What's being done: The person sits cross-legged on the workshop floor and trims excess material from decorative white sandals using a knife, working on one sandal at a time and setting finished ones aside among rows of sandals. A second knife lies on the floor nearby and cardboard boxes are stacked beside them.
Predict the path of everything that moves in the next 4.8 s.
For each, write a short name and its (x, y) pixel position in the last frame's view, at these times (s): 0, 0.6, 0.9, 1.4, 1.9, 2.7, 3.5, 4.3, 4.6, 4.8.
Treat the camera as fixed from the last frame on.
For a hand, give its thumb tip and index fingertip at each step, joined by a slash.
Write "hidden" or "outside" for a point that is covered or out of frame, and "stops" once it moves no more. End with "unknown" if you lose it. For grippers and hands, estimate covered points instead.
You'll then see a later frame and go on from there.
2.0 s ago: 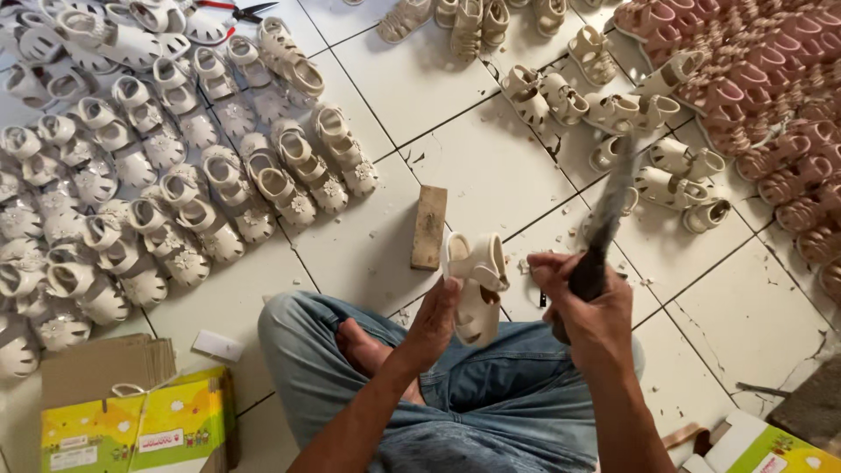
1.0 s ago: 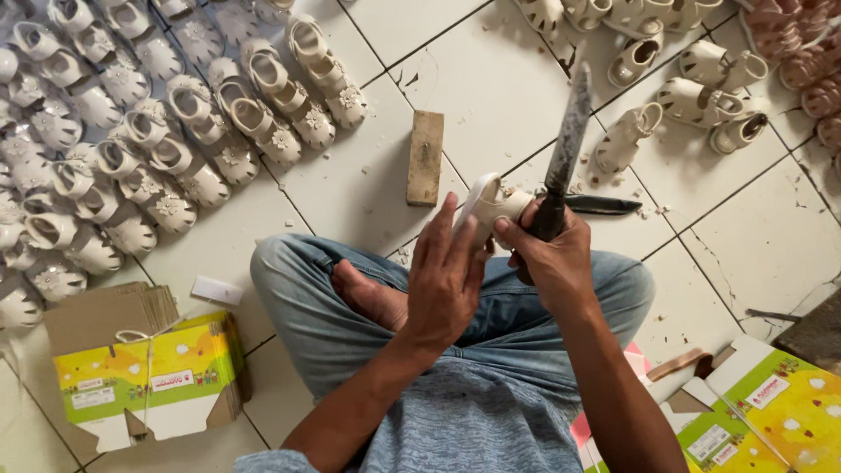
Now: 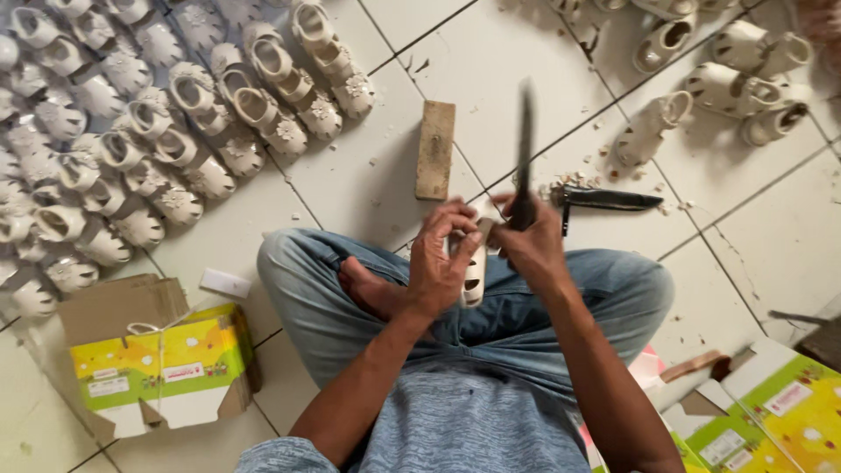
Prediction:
large knife with black handle: (524, 171) (467, 153) (463, 153) (461, 179) (462, 206) (467, 206) (461, 207) stops
white child's sandal: (476, 252) (400, 180) (401, 195) (415, 201) stops
left hand: (476, 238)/(470, 233) (412, 180)/(407, 181) (418, 184)/(411, 184) (425, 184)/(418, 175) (426, 182)/(403, 157) (422, 185)/(406, 159) (427, 192)/(410, 161) (429, 195)/(413, 160) (428, 195)/(405, 152) (426, 197)/(405, 153)
right hand: (485, 220)/(498, 206) (442, 192)/(457, 185) (438, 192)/(455, 190) (457, 205)/(466, 211) (476, 221)/(477, 226) (482, 215)/(484, 219) (474, 224)/(484, 211) (476, 224)/(486, 208) stops

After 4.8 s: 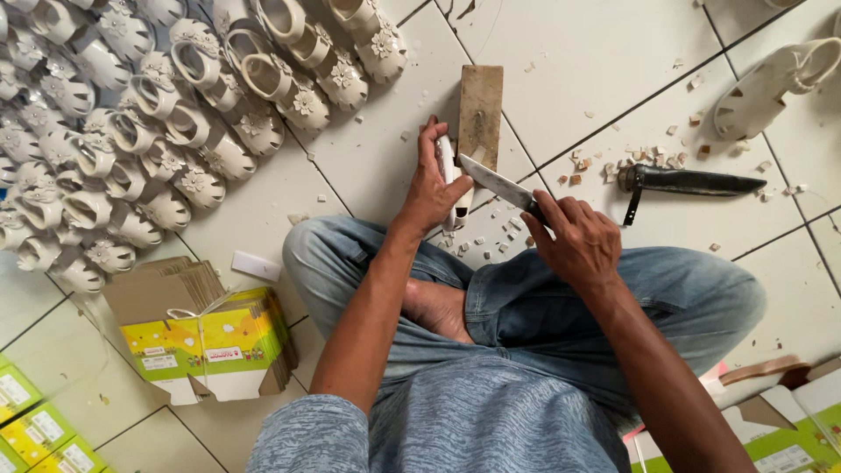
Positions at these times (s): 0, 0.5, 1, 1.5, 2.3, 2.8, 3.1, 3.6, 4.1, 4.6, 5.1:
large knife with black handle: (509, 192) (506, 189) (505, 187) (503, 185) (513, 195) (501, 181) (502, 178) (494, 151) (515, 196) (513, 188) (499, 177)
right hand: (525, 215)/(538, 195) (525, 212)/(536, 192) (524, 211)/(536, 190) (524, 209)/(537, 188) (533, 220)/(544, 197) (522, 203)/(534, 182) (521, 199)/(533, 176) (514, 179)/(528, 155) (534, 221)/(546, 198) (529, 212)/(541, 190) (519, 202)/(531, 179)

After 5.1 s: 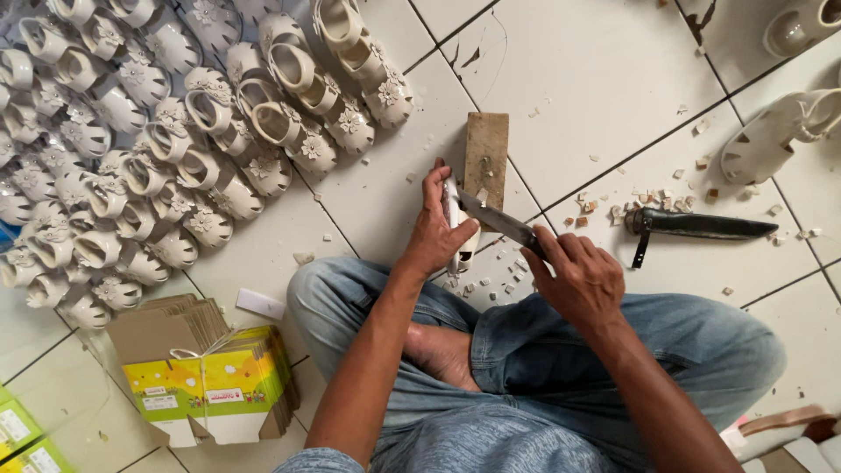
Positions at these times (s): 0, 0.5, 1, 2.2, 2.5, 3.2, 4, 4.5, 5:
large knife with black handle: (505, 225) (495, 217) (498, 191) (537, 231) (540, 231) (589, 263) (555, 283) (575, 259) (511, 233)
white child's sandal: (461, 225) (460, 226) (460, 225) (465, 220) (460, 213) (439, 284) (474, 345) (481, 335) (461, 277)
left hand: (474, 222)/(445, 168) (474, 222)/(445, 169) (472, 223)/(445, 170) (474, 220)/(449, 165) (472, 216)/(444, 160) (438, 303)/(415, 229) (461, 359)/(454, 274) (460, 339)/(464, 269) (432, 269)/(466, 254)
right hand: (526, 250)/(537, 228) (519, 242)/(532, 220) (518, 221)/(532, 201) (553, 252)/(562, 242) (559, 257)/(568, 247) (569, 303)/(566, 298) (513, 343)/(534, 343) (531, 322)/(549, 318) (481, 284)/(489, 268)

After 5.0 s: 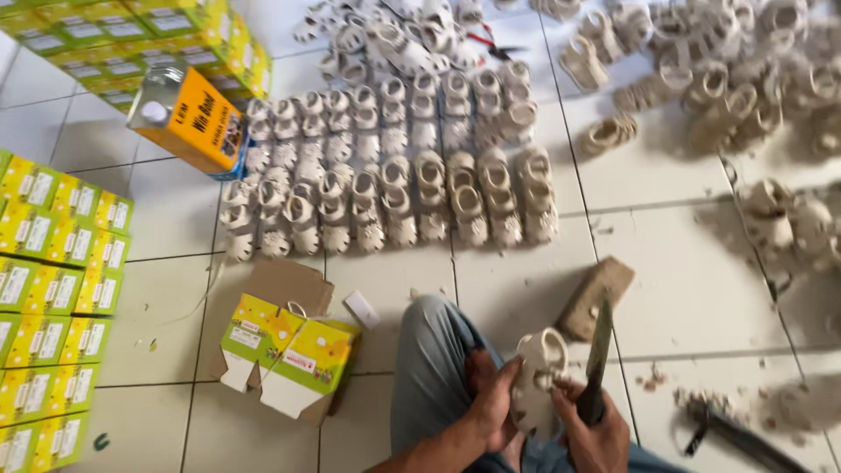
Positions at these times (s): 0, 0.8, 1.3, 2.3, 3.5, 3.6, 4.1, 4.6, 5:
large knife with black handle: (598, 365) (701, 399) outside (779, 442) (767, 426) (765, 425) (755, 418) (673, 378) (624, 319)
white child's sandal: hidden hidden outside (648, 421) (666, 412) (663, 410) (655, 407) (595, 403) (530, 301)
left hand: (519, 362)/(547, 367) (522, 358)/(518, 337) (514, 358)/(506, 337) (618, 398)/(623, 380) (642, 428)/(632, 412) (642, 421)/(631, 408) (634, 411)/(624, 403) (597, 397)/(588, 392) (525, 305)/(524, 303)
right hand: (558, 393)/(565, 387) (664, 426)/(665, 435) (840, 416)/outside (695, 446)/(712, 467) (667, 426)/(697, 445) (665, 423)/(693, 444) (657, 417)/(687, 436) (611, 385)/(628, 394) (583, 337)/(609, 340)

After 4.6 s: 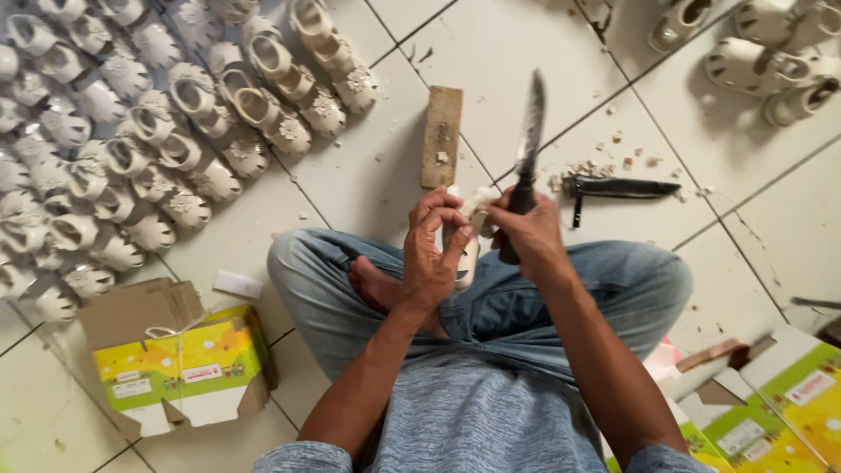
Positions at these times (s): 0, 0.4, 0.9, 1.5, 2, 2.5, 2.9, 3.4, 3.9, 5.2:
large knife with black handle: (527, 168) (475, 132) (473, 139) (469, 189) (462, 203) (463, 201) (464, 204) (465, 204) (468, 208) (463, 198)
white child's sandal: (469, 234) (377, 170) (399, 164) (415, 194) (418, 201) (418, 201) (416, 194) stops
left hand: (468, 228)/(461, 228) (376, 176)/(373, 174) (410, 170)/(407, 174) (426, 179)/(421, 174) (426, 179)/(415, 165) (430, 175)/(416, 162) (430, 191)/(408, 152) stops
right hand: (480, 207)/(498, 205) (448, 173)/(472, 161) (448, 176)/(460, 169) (484, 216)/(485, 222) (476, 223)/(479, 232) (474, 223)/(484, 220) (474, 226)/(488, 218) (479, 230)/(491, 214) (483, 233)/(495, 212) (481, 222)/(493, 201)

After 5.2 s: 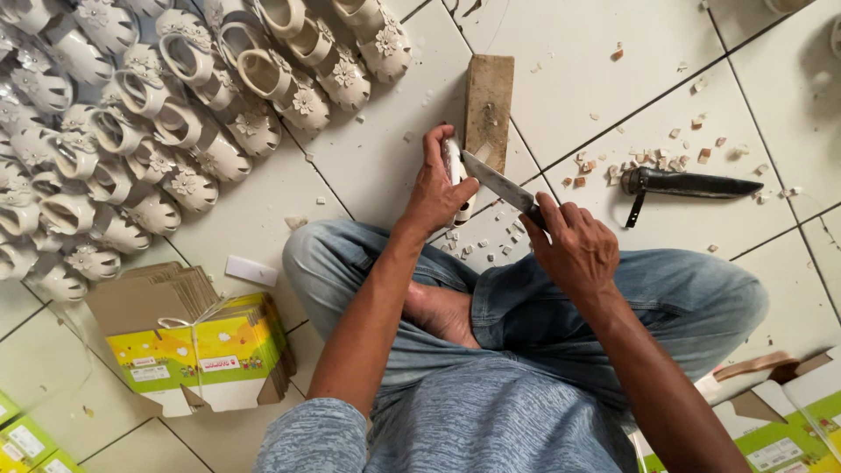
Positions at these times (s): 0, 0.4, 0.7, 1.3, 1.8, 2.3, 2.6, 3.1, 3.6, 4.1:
large knife with black handle: (507, 191) (504, 185) (499, 183) (511, 194) (507, 188) (516, 203) (509, 190) (497, 178) (495, 175) (522, 140)
right hand: (526, 220)/(544, 198) (524, 217)/(541, 194) (521, 216)/(537, 194) (526, 221)/(542, 198) (521, 218)/(540, 192) (533, 232)/(550, 208) (525, 217)/(542, 191) (514, 207)/(531, 181) (514, 202)/(529, 176) (531, 175)/(551, 150)

